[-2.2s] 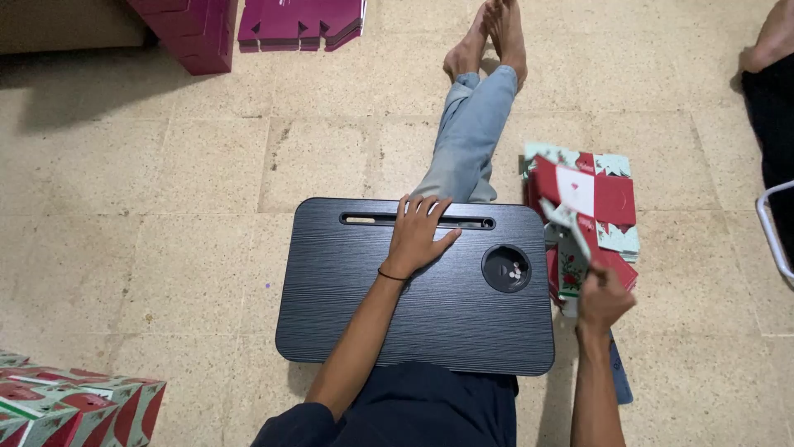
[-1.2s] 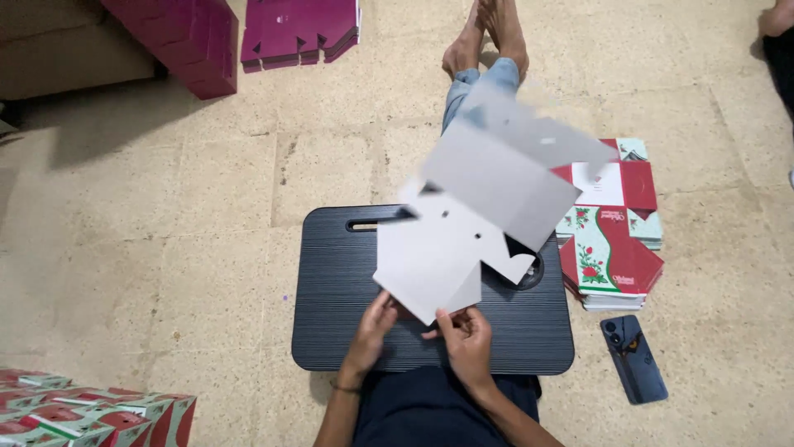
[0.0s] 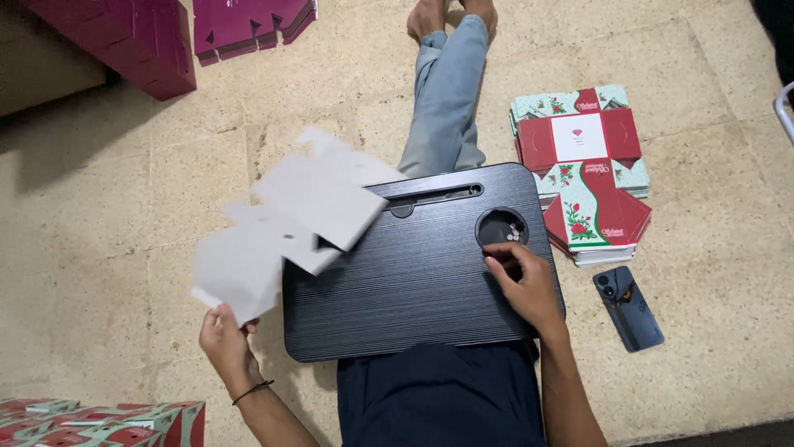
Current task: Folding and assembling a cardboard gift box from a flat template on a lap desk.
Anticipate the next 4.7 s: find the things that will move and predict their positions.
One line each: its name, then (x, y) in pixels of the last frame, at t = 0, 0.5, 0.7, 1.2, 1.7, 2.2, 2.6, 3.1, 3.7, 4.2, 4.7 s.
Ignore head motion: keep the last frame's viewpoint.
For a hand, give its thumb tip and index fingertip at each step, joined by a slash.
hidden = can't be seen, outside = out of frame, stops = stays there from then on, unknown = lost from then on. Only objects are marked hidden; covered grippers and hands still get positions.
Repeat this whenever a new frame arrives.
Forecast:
red and mint floral cardboard gift box template: (298, 217) (234, 228) (318, 247) (372, 264) (378, 262) (409, 261) (391, 266) (365, 259) (362, 266) stops
left hand: (225, 304)/(236, 314) (229, 304)/(218, 282) (239, 318)/(244, 292) (259, 299)/(221, 291) (391, 278)/(375, 245) (430, 277)/(415, 239) (425, 273)/(414, 241) (414, 281)/(386, 232) (406, 280)/(378, 239) stops
right hand: (488, 260)/(485, 252) (482, 257)/(477, 249) (508, 239)/(498, 232) (485, 256)/(488, 240) (481, 258)/(482, 244) (512, 254)/(514, 235) (442, 277)/(438, 260) (444, 218)/(439, 199) (421, 220)/(422, 183) (421, 262)/(414, 198) (421, 236)/(421, 202)

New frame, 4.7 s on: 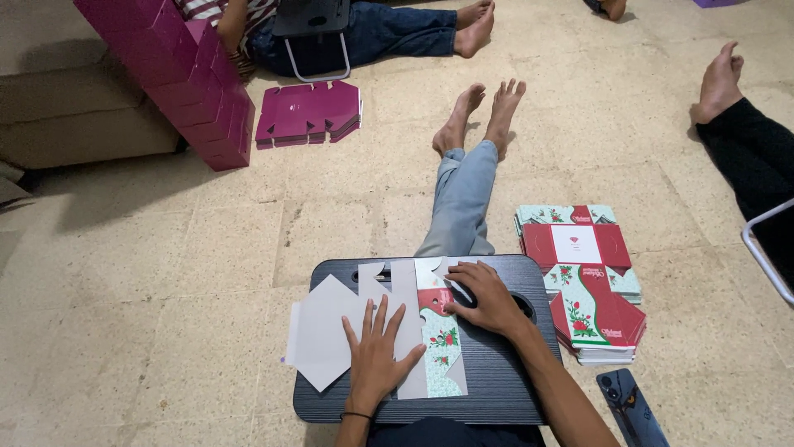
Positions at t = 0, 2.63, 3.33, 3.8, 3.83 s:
left hand: (425, 345)/(404, 304) (494, 301)/(483, 273) (442, 265)/(437, 252) (451, 279)/(436, 252) (450, 279)/(436, 252)
right hand: (444, 307)/(445, 277) (439, 314)/(434, 273) (439, 297)/(438, 268) (448, 287)/(454, 259) (448, 286)/(454, 258)

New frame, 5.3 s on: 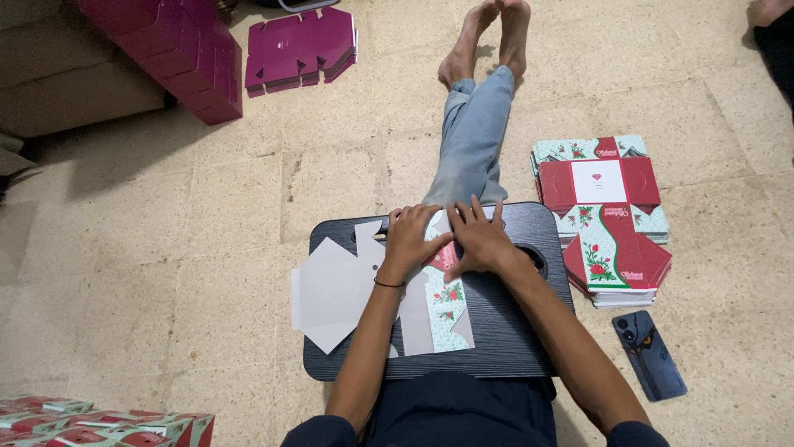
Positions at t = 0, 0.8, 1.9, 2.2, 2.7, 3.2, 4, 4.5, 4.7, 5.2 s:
right hand: (443, 284)/(448, 209) (440, 264)/(446, 214) (458, 231)/(457, 216) (459, 231)/(457, 216) (459, 232)/(457, 217) (456, 238)/(457, 216) (453, 249)/(456, 216) (452, 246)/(454, 211) (452, 253)/(453, 210) (456, 293)/(448, 221)

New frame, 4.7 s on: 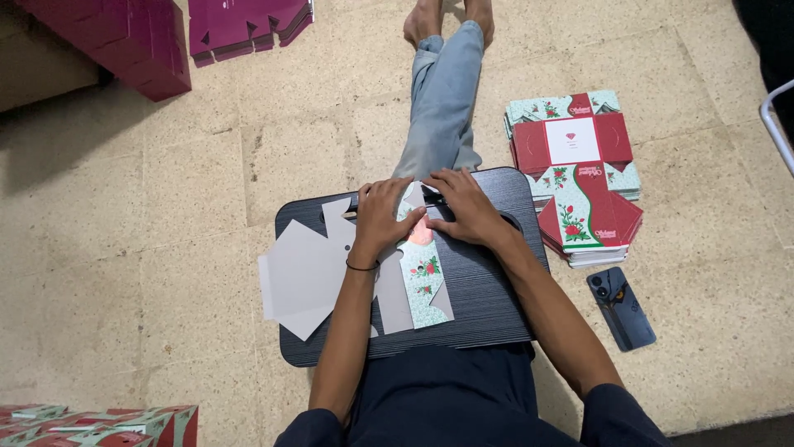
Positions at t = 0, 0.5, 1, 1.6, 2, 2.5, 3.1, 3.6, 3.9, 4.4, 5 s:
red and mint floral cardboard gift box template: (365, 263) (362, 263) (364, 264) (382, 261) stops
left hand: (426, 210)/(413, 176) (424, 208)/(413, 175) (411, 204)/(411, 174) (436, 224)/(417, 176) (435, 225)/(421, 182) (413, 220)/(434, 214) (423, 221)/(433, 211) (436, 218)/(435, 215) stops
right hand: (426, 226)/(424, 181) (432, 267)/(420, 193) (433, 294)/(421, 203) (454, 200)/(438, 175) (457, 203)/(445, 198) (465, 207)/(458, 219) (450, 231)/(452, 211) (436, 219)/(439, 214) (437, 214)/(441, 213) (437, 211)/(457, 221) (437, 209)/(456, 219)

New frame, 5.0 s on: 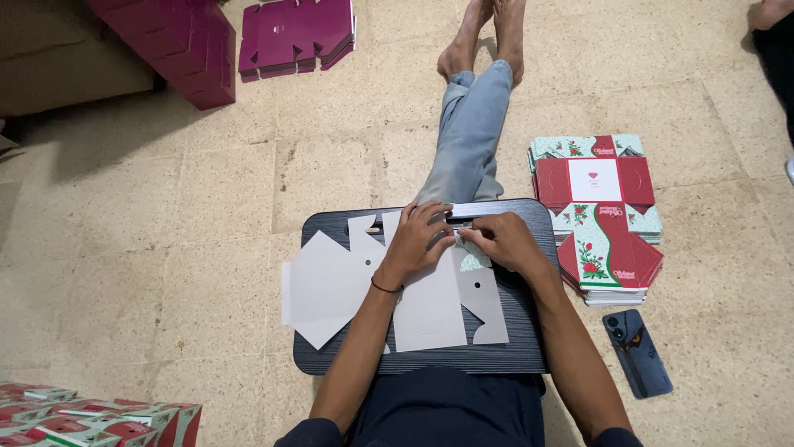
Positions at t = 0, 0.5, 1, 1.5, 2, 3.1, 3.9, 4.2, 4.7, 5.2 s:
red and mint floral cardboard gift box template: (401, 282) (397, 290) (393, 229) (388, 249) (370, 260) (373, 266) (368, 270) (369, 267) (390, 254) (426, 234)
left hand: (457, 237)/(452, 237) (448, 244)/(450, 231) (446, 337)/(450, 330) (460, 335)/(442, 289) (423, 295)/(431, 321) (412, 293)/(417, 304) (393, 287)/(405, 292) (378, 289)/(406, 288) (383, 286)/(413, 292) (433, 303)/(419, 292)
right hand: (461, 232)/(479, 243) (448, 242)/(447, 240) (462, 211)/(459, 213) (450, 218)/(447, 219) (433, 240)/(426, 235) (444, 255)/(455, 270) (411, 301)/(424, 281) (413, 288)/(415, 296) (412, 268)/(428, 291) (446, 248)/(456, 268)

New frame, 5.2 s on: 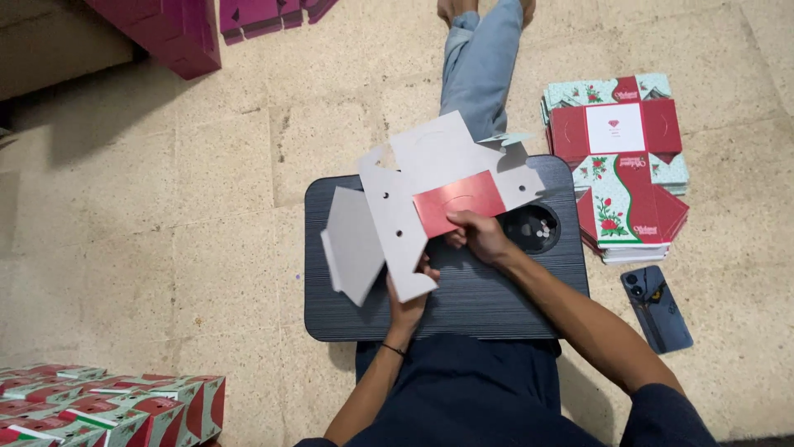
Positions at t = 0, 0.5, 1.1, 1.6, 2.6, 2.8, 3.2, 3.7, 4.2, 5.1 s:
red and mint floral cardboard gift box template: (428, 199) (430, 202) (433, 205) (437, 206) (451, 194) (459, 195) (469, 191) (472, 192) (462, 192) (442, 195)
left hand: (439, 270)/(424, 259) (389, 252)/(413, 263) (404, 255)/(427, 277) (408, 256)/(427, 276) (390, 251)/(414, 267) (397, 251)/(421, 278) (379, 255)/(417, 272) (379, 261)/(418, 270) (402, 248)/(415, 260) (370, 243)/(382, 242)
right hand: (450, 213)/(461, 233) (447, 230)/(457, 249) (416, 257)/(429, 269) (403, 254)/(421, 277) (428, 241)/(442, 254) (400, 270)/(418, 279) (421, 243)/(443, 264) (416, 244)/(442, 269) (427, 249)/(445, 265) (417, 288)/(440, 305)

